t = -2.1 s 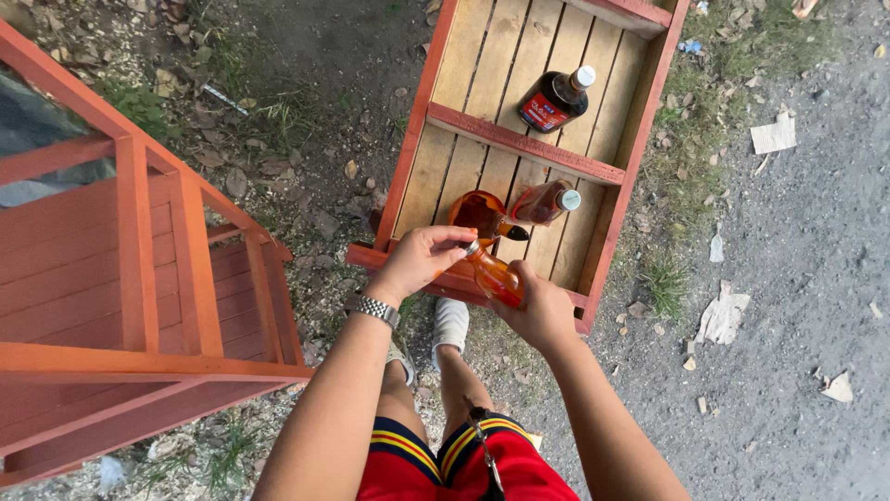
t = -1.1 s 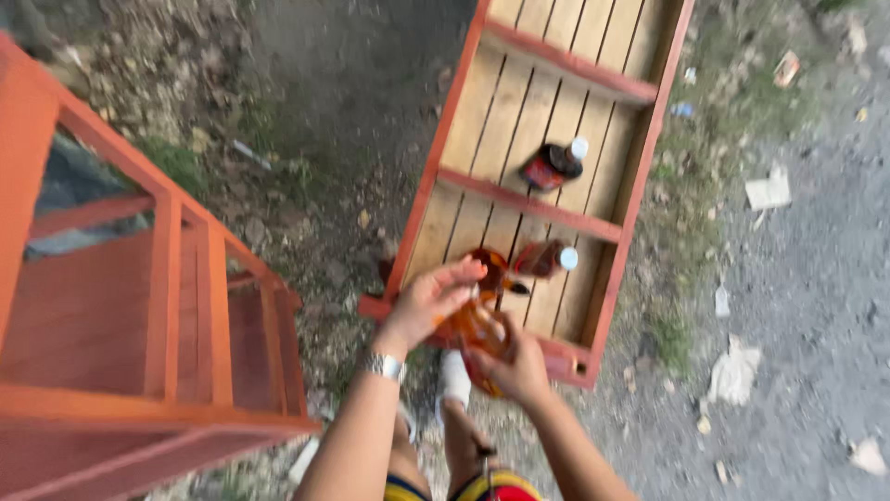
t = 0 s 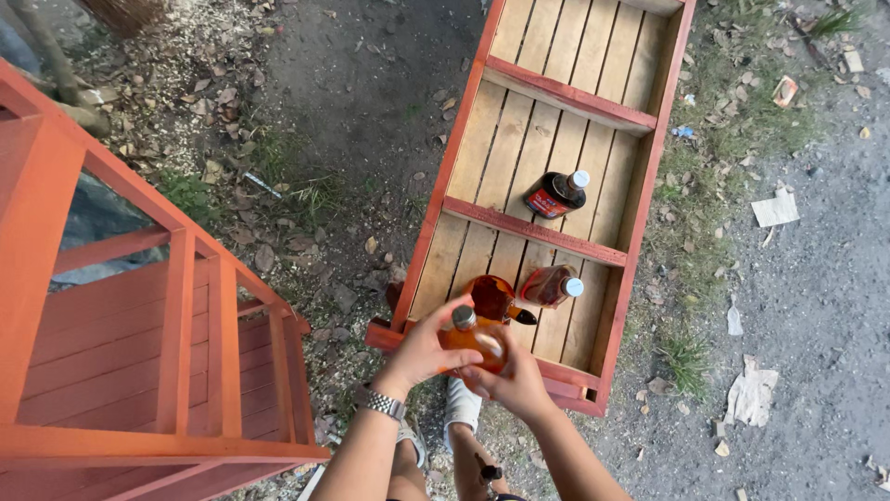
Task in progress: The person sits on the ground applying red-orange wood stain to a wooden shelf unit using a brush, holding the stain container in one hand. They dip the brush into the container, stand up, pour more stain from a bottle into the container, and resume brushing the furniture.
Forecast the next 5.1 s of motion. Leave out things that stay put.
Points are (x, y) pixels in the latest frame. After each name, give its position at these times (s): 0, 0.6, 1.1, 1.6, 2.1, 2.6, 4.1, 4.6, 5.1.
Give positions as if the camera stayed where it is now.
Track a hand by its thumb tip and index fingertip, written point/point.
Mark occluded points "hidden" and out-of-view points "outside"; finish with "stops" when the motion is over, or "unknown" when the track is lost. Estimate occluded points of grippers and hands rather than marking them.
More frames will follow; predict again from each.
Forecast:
clear bottle of orange liquid: (473, 344) (413, 291) (453, 251) (465, 253) (453, 257) stops
orange-stained plastic cup: (488, 299) (488, 299) (486, 299) (491, 303) (488, 345) outside outside outside outside
paintbrush with yellow and black handle: (517, 313) (517, 313) (515, 312) (518, 318) (528, 345) (405, 454) outside outside outside
left hand: (478, 356)/(469, 302) (432, 301)/(400, 282) (470, 263)/(439, 240) (487, 261)/(458, 235) (445, 285)/(398, 266) (375, 370)/(436, 363) outside outside outside
right hand: (468, 371)/(482, 329) (494, 353)/(515, 327) (472, 329)/(525, 275) (480, 333)/(513, 287) (501, 365)/(519, 306) (455, 466)/(386, 408) outside outside outside

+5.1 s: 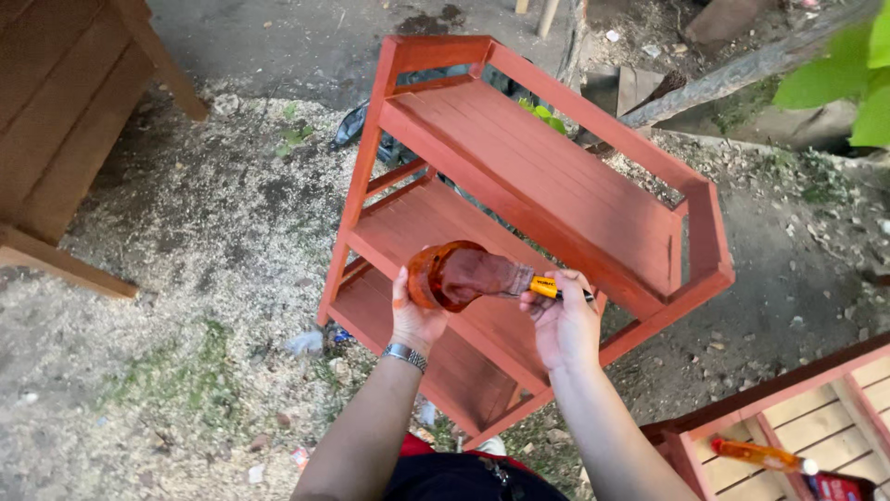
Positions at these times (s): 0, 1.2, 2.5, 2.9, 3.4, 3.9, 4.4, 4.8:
orange-stained plastic cup: (446, 277) (402, 262) (399, 228) (421, 199) (398, 187) (375, 194) stops
paintbrush with yellow and black handle: (523, 281) (456, 288) (451, 251) (473, 180) (483, 121) (467, 123) (471, 120) (457, 123)
left hand: (404, 265)/(430, 245) (362, 233)/(394, 223) (363, 207)/(399, 216) (381, 181)/(416, 190) (356, 179)/(382, 181) (332, 186)/(361, 189) (335, 181)/(366, 185) (332, 176)/(364, 181)
right hand: (564, 276)/(558, 278) (477, 296)/(471, 285) (455, 273)/(460, 259) (511, 182)/(508, 175) (514, 110)/(515, 110) (491, 99)/(492, 95) (492, 108)/(495, 101) (482, 103)/(485, 101)

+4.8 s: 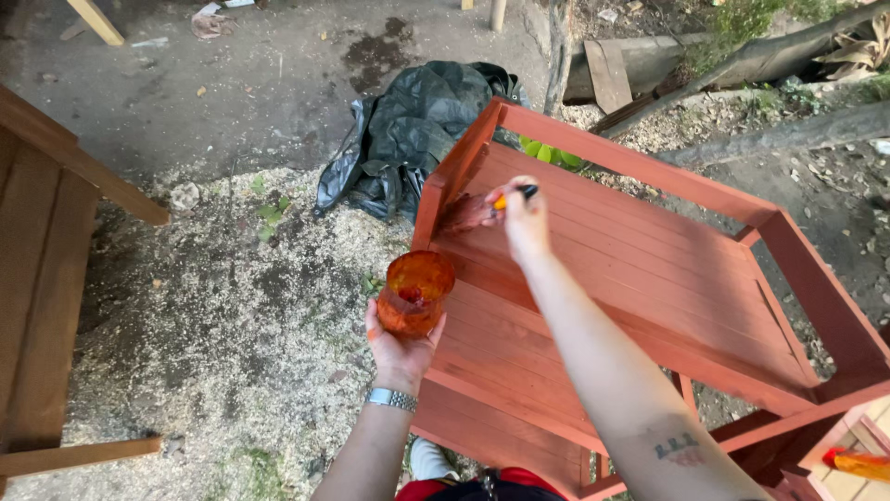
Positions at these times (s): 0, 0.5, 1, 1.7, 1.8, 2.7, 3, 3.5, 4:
orange-stained plastic cup: (414, 294) (415, 290) (415, 288) (418, 288) (418, 290) (428, 291) (414, 294) (432, 289) (404, 293)
paintbrush with yellow and black handle: (491, 206) (501, 202) (497, 208) (533, 227) (578, 234) (583, 224) (480, 186) (615, 246) (504, 213)
left hand: (368, 300)/(397, 285) (370, 296)/(399, 281) (368, 296)/(398, 281) (374, 297)/(402, 280) (373, 297)/(400, 281) (383, 295)/(411, 280) (369, 301)/(394, 286) (386, 292)/(416, 278) (359, 298)/(388, 283)
right hand: (515, 179)/(517, 176) (518, 181)/(519, 173) (516, 179)/(517, 176) (554, 202)/(557, 194) (590, 191)/(591, 190) (573, 181)/(584, 185) (497, 138)/(496, 140) (602, 208)/(615, 203) (525, 178)/(527, 175)

